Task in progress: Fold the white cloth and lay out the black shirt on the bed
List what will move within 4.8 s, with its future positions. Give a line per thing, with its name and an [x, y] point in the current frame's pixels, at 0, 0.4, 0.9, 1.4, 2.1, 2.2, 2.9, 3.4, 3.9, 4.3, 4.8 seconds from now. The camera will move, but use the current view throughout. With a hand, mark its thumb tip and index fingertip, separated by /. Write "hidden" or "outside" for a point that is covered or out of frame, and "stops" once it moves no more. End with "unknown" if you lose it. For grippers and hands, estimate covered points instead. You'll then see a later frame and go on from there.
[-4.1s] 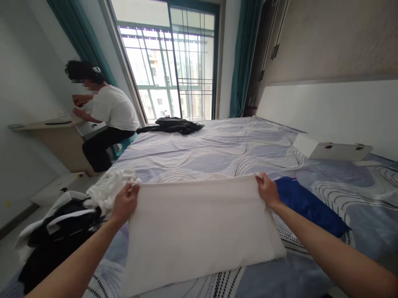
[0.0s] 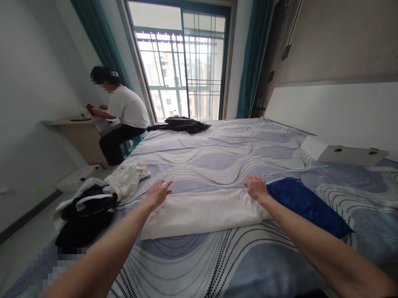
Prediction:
white cloth: [207, 211] [204, 212] [208, 211] [211, 211] [208, 210] [209, 211] [204, 212] [218, 209] [233, 207] [237, 207] [201, 228]
left hand: [173, 188]/[174, 183] [199, 204]/[197, 194] [176, 207]/[171, 197] [176, 205]/[172, 197] [175, 205]/[171, 197] [171, 208]/[168, 198] [147, 218]/[147, 209] [140, 217]/[144, 207] [212, 200]/[206, 198] [216, 199]/[215, 203] [170, 222]/[170, 226]
right hand: [244, 183]/[242, 177] [208, 203]/[211, 192] [248, 198]/[251, 190] [177, 218]/[182, 202] [248, 199]/[251, 191] [249, 199]/[251, 190] [155, 240]/[151, 227] [176, 199]/[173, 194] unknown

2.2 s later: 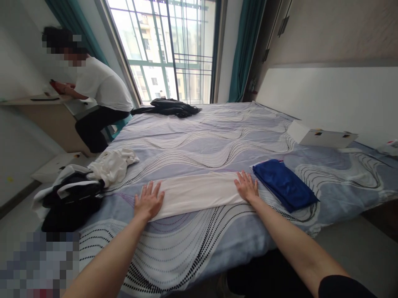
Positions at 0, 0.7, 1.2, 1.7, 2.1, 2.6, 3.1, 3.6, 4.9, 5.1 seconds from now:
white cloth: [199, 192] [194, 193] [207, 190] [222, 187] [225, 186] [191, 206] [194, 204] [193, 201] [200, 199] [209, 194]
left hand: [161, 191]/[158, 182] [137, 201]/[137, 193] [130, 200]/[134, 192] [202, 182]/[196, 180] [205, 181]/[205, 184] [161, 203]/[161, 206] [187, 197]/[185, 186] [183, 201]/[182, 187] [189, 196]/[177, 200] [196, 181]/[188, 182]
right hand: [236, 179]/[238, 172] [147, 220]/[142, 208] [165, 181]/[162, 178] unknown

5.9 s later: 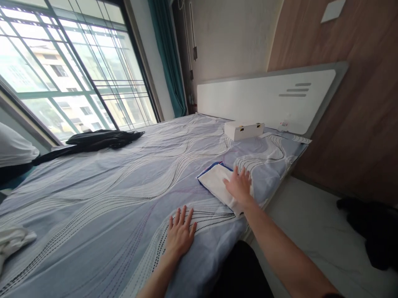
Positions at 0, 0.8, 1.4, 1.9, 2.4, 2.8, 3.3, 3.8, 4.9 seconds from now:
black shirt with white trim: outside outside outside outside outside [61, 294] [60, 270] [117, 262] [141, 262]
left hand: [194, 224]/[191, 210] outside/[168, 280] [117, 274]/[118, 253] outside [25, 248]/[40, 245] [59, 288]/[57, 271] outside outside outside
right hand: [224, 180]/[236, 167] [160, 265]/[157, 245] [118, 271]/[118, 250] [115, 271]/[119, 249] [115, 272]/[119, 248] [126, 255]/[131, 240] [135, 209]/[136, 206] [196, 215]/[197, 212] [189, 215]/[191, 213]

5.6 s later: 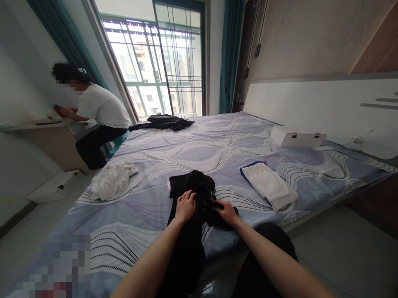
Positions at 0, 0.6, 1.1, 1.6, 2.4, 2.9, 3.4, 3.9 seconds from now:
black shirt with white trim: [194, 211] [198, 206] [175, 229] [190, 225] [191, 219] [188, 201] [183, 205] [184, 211]
left hand: [194, 201]/[197, 196] [184, 180]/[184, 172] unknown
right hand: [213, 208]/[210, 205] [238, 196]/[239, 197] [268, 187]/[265, 184] [235, 148]/[237, 150] [212, 174]/[215, 168] [212, 155]/[214, 154] [182, 171]/[184, 165] [190, 182]/[192, 173]

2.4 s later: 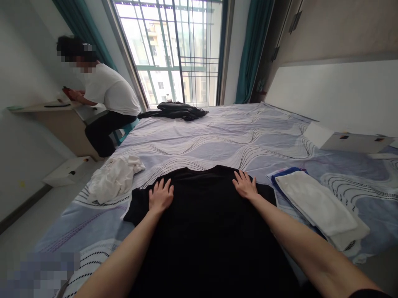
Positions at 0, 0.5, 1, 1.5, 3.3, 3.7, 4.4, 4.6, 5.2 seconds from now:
black shirt with white trim: [206, 236] [203, 212] [196, 214] [199, 226] [205, 224] [204, 225] [202, 226] [201, 227] [193, 229]
left hand: [172, 185]/[170, 179] [163, 158]/[162, 158] [188, 168]/[188, 162] [184, 187]/[183, 177] [203, 209]/[203, 195] stops
right hand: [234, 178]/[237, 171] [234, 153]/[237, 153] [196, 170]/[198, 163] [207, 188]/[209, 176] [252, 175]/[257, 178] unknown

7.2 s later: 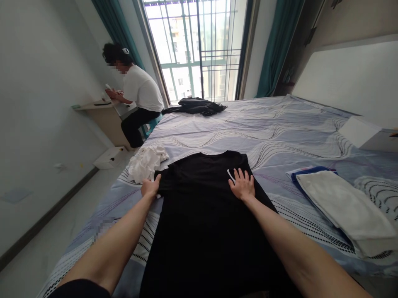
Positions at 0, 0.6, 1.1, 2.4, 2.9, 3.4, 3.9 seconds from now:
black shirt with white trim: [208, 219] [213, 217] [215, 219] [212, 220] [214, 198] [215, 190] [215, 193]
left hand: [159, 175]/[153, 178] [201, 168]/[201, 169] [200, 180]/[194, 172] [170, 193]/[168, 187] [185, 153]/[184, 154] [190, 144]/[183, 147] [206, 191]/[207, 180]
right hand: [230, 180]/[235, 169] [230, 179]/[235, 169] [230, 179]/[235, 167] [256, 191]/[261, 182] [242, 152]/[243, 152] [238, 139]/[243, 143] [220, 194]/[219, 181]

